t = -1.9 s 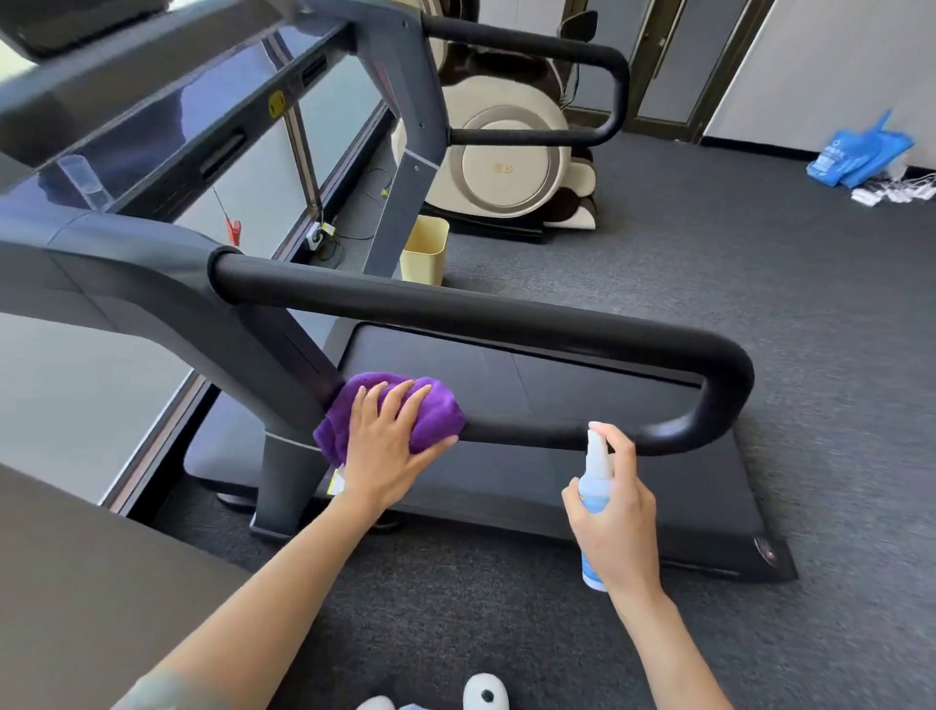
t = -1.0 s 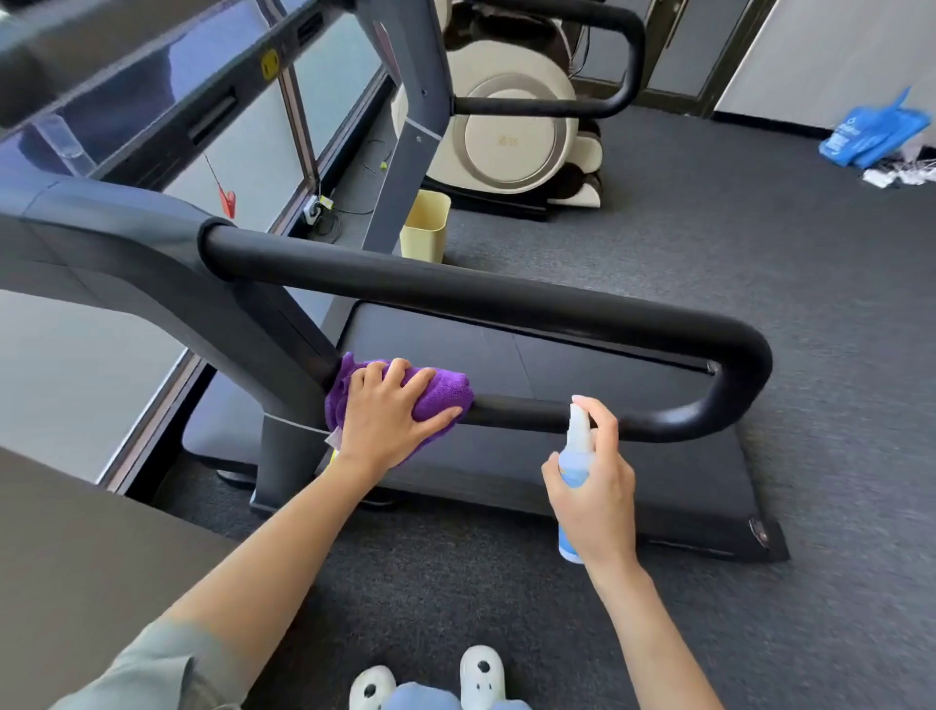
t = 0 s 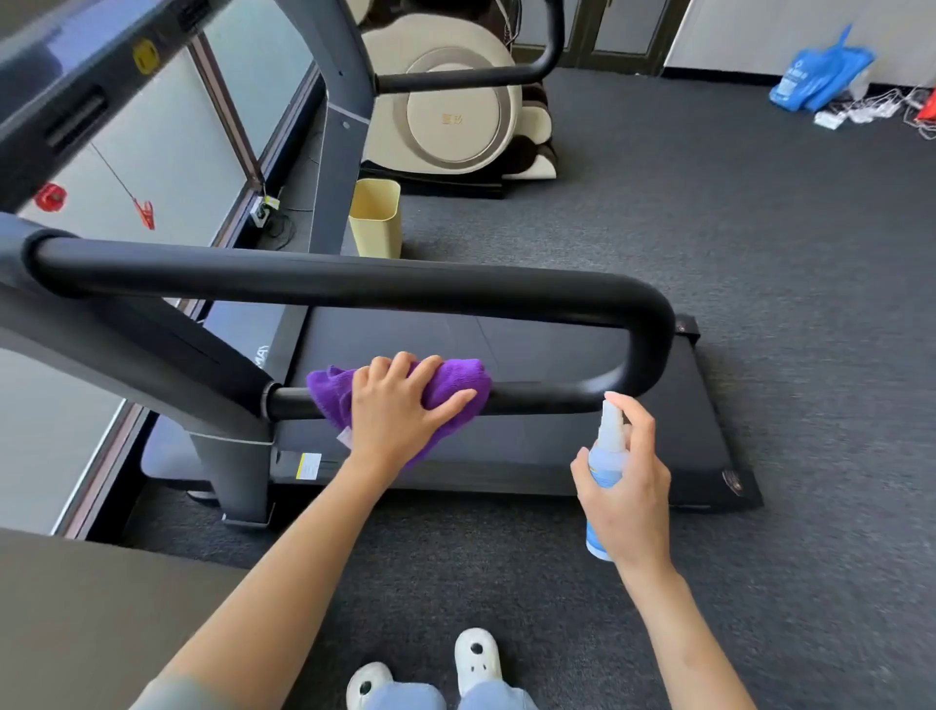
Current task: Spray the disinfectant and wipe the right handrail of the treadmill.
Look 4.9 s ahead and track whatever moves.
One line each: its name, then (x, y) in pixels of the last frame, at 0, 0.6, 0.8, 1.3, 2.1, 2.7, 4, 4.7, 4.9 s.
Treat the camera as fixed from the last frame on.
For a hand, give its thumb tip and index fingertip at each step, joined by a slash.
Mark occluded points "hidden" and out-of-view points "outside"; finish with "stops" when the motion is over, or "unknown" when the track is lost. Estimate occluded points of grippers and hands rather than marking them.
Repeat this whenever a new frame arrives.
purple cloth: (399, 398) (547, 390) (493, 395) (552, 387) (540, 389) (365, 397) (520, 393) (310, 462) (320, 491)
small blue and white spray bottle: (607, 474) (678, 487) (664, 479) (688, 483) (675, 475) (574, 470) (647, 478) (494, 484) (481, 494)
left hand: (468, 390)/(436, 367) (616, 428)/(585, 349) (554, 417)/(517, 358) (629, 383)/(594, 352) (610, 411)/(563, 365) (418, 426)/(395, 371) (578, 425)/(552, 367) (285, 430)/(273, 426) (266, 466)/(284, 458)
right hand: (583, 455)/(607, 402) (646, 463)/(685, 411) (634, 454)/(670, 403) (657, 457)/(696, 407) (644, 450)/(681, 400) (550, 449)/(571, 396) (617, 454)/(649, 403) (467, 465)/(478, 407) (456, 475)/(461, 418)

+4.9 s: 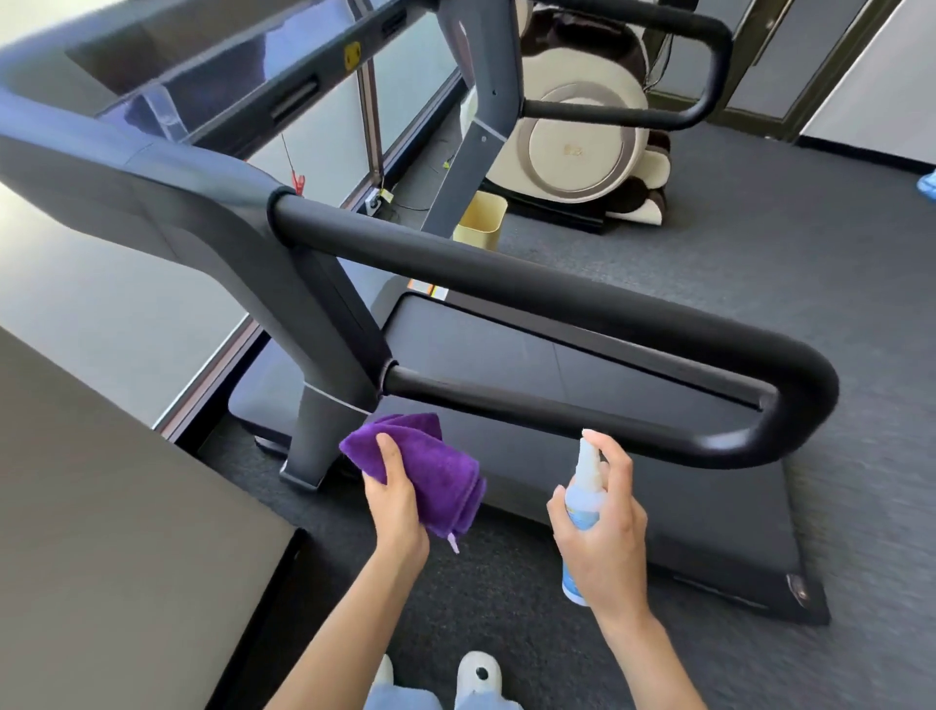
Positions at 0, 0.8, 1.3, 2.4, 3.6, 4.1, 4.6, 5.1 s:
purple cloth: (418, 468) (493, 415) (433, 401) (644, 462) (496, 417) (426, 399) (576, 434) (667, 466)
small blue and white spray bottle: (582, 515) (614, 517) (607, 502) (807, 552) (701, 483) (670, 481) (800, 529) (882, 555)
left hand: (383, 432)/(390, 430) (474, 372)/(457, 407) (425, 361)/(409, 405) (647, 411)/(608, 433) (497, 367)/(461, 406) (432, 354)/(396, 402) (584, 389)/(534, 434) (666, 404)/(610, 455)
right hand: (556, 490)/(581, 436) (586, 497)/(610, 440) (582, 481)/(608, 426) (755, 527)/(796, 475) (651, 473)/(675, 416) (626, 472)/(646, 412) (749, 520)/(768, 462) (819, 543)/(857, 492)

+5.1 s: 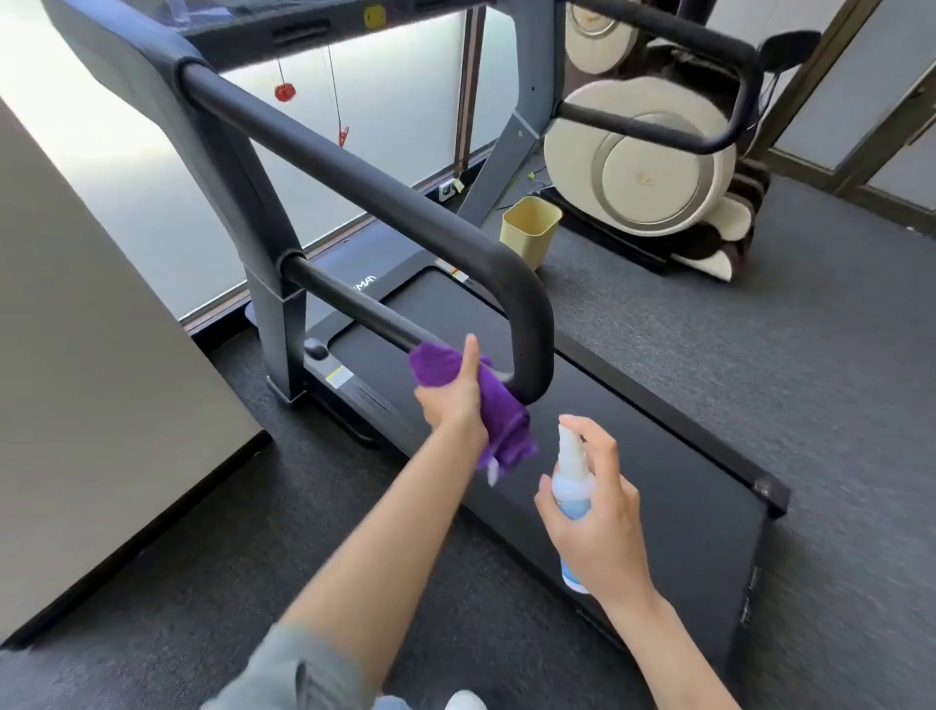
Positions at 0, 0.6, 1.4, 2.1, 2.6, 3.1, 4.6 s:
purple cloth: (475, 403) (428, 371) (437, 353) (505, 384) (519, 385) (512, 378) (428, 251)
small blue and white spray bottle: (572, 501) (587, 471) (598, 462) (626, 472) (628, 464) (600, 370) (572, 280)
left hand: (472, 333)/(440, 384) (435, 318)/(390, 335) (483, 322)/(490, 357) (486, 318)/(520, 357) (490, 309)/(514, 322) (528, 311)/(504, 317) (443, 183)/(345, 157)
right hand: (538, 484)/(557, 426) (559, 449)/(589, 396) (571, 440)/(603, 386) (594, 447)/(627, 395) (597, 439)/(632, 384) (571, 350)/(602, 295) (535, 276)/(548, 212)

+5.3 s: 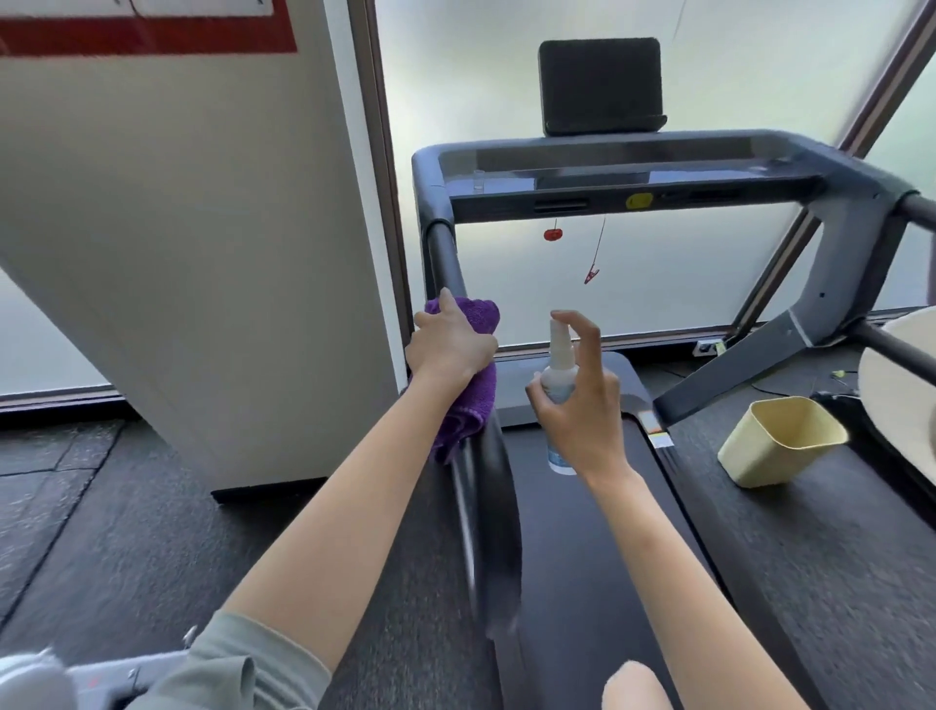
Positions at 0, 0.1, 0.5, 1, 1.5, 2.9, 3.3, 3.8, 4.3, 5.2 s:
purple cloth: (464, 369) (458, 373) (446, 367) (437, 324) (435, 268) (458, 370) (436, 283) (465, 405) (473, 452) (462, 351)
small blue and white spray bottle: (560, 392) (559, 374) (604, 298) (538, 237) (497, 196) (478, 223) (497, 196) (482, 240) (478, 251) (509, 210)
left hand: (483, 340)/(441, 289) (479, 342)/(443, 299) (485, 329)/(425, 299) (462, 277)/(414, 274) (443, 236)/(405, 212) (463, 287)/(419, 333) (447, 245)/(407, 234) (495, 345)/(424, 359) (493, 355)/(428, 403) (488, 334)/(448, 301)
right hand: (537, 376)/(556, 316) (535, 361)/(553, 301) (571, 305)/(575, 228) (515, 246)/(505, 189) (475, 208)/(460, 158) (453, 236)/(430, 185) (476, 214)/(459, 159) (456, 261)/(429, 203) (450, 266)/(421, 211) (487, 228)/(468, 179)

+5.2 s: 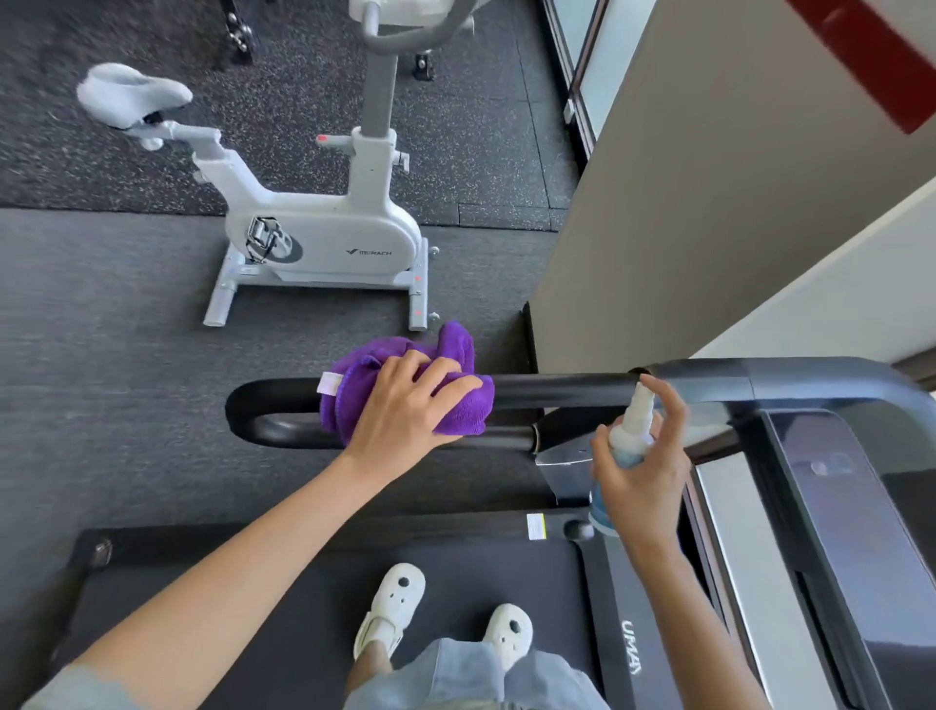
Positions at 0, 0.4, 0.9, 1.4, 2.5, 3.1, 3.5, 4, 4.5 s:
purple cloth: (407, 388) (407, 431) (420, 443) (430, 436) (343, 439) (455, 433) (429, 438) (473, 457) (621, 396)
small blue and white spray bottle: (624, 455) (632, 457) (630, 447) (641, 469) (588, 435) (632, 465) (640, 483) (668, 462) (821, 493)
left hand: (456, 430)/(467, 375) (447, 456)/(470, 434) (456, 458)/(453, 414) (481, 456)/(466, 412) (365, 486)/(368, 425) (507, 458)/(489, 408) (465, 463)/(464, 415) (518, 479)/(520, 423) (686, 412)/(685, 345)
right hand: (602, 429)/(637, 383) (610, 435)/(641, 389) (607, 425)/(638, 380) (620, 449)/(653, 407) (569, 414)/(598, 370) (614, 441)/(648, 400) (617, 455)/(655, 414) (645, 431)/(689, 384) (808, 479)/(869, 426)

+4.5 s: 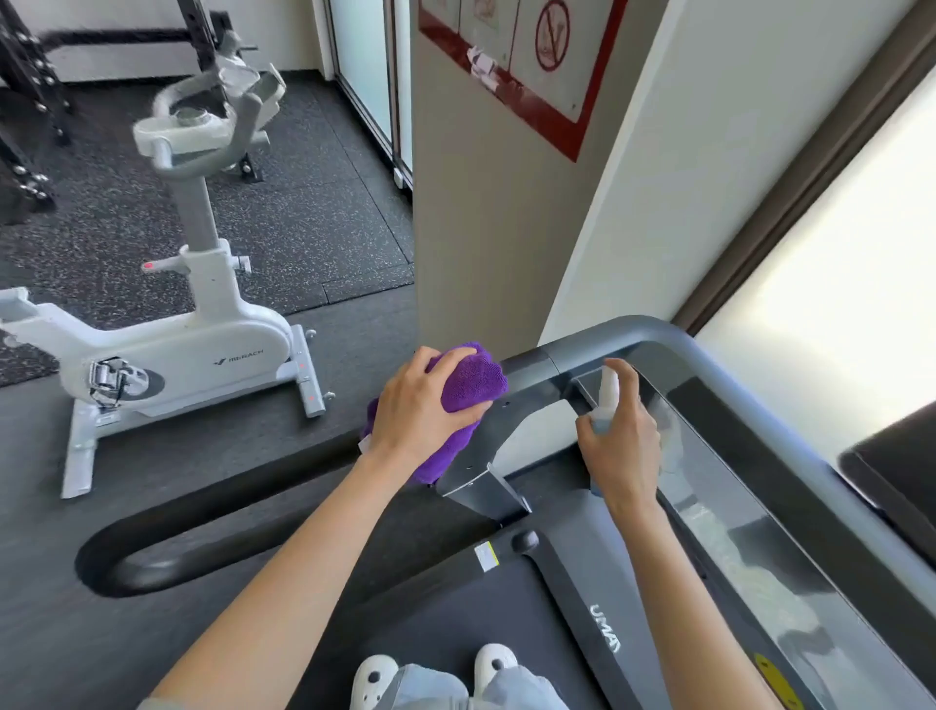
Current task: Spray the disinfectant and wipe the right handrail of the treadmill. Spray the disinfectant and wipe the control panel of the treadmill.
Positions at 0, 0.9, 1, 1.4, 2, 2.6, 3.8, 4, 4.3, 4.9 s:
purple cloth: (439, 410) (519, 396) (527, 393) (566, 391) (531, 364) (504, 378) (590, 347) (559, 364) (544, 363) (598, 354)
small blue and white spray bottle: (603, 426) (716, 409) (728, 408) (778, 454) (670, 420) (638, 408) (710, 412) (707, 404) (704, 412) (735, 423)
clear plastic bottle cap: (628, 402) (628, 402) (628, 402) (628, 402) (628, 402) hidden (691, 397) (685, 387) (683, 400) (712, 407)
left hand: (488, 404)/(472, 354) (567, 395)/(555, 346) (574, 393)/(560, 344) (613, 392)/(600, 342) (574, 371)/(571, 324) (546, 391)/(537, 348) (636, 350)/(608, 318) (590, 389)/(581, 341) (584, 369)/(568, 337) (624, 374)/(623, 334)
right hand: (594, 420)/(608, 366) (709, 399)/(736, 354) (721, 400)/(748, 355) (766, 441)/(796, 396) (650, 401)/(679, 363) (628, 402)/(647, 358) (682, 393)/(723, 349) (676, 384)/(719, 336) (675, 397)/(714, 352) (708, 405)/(753, 361)

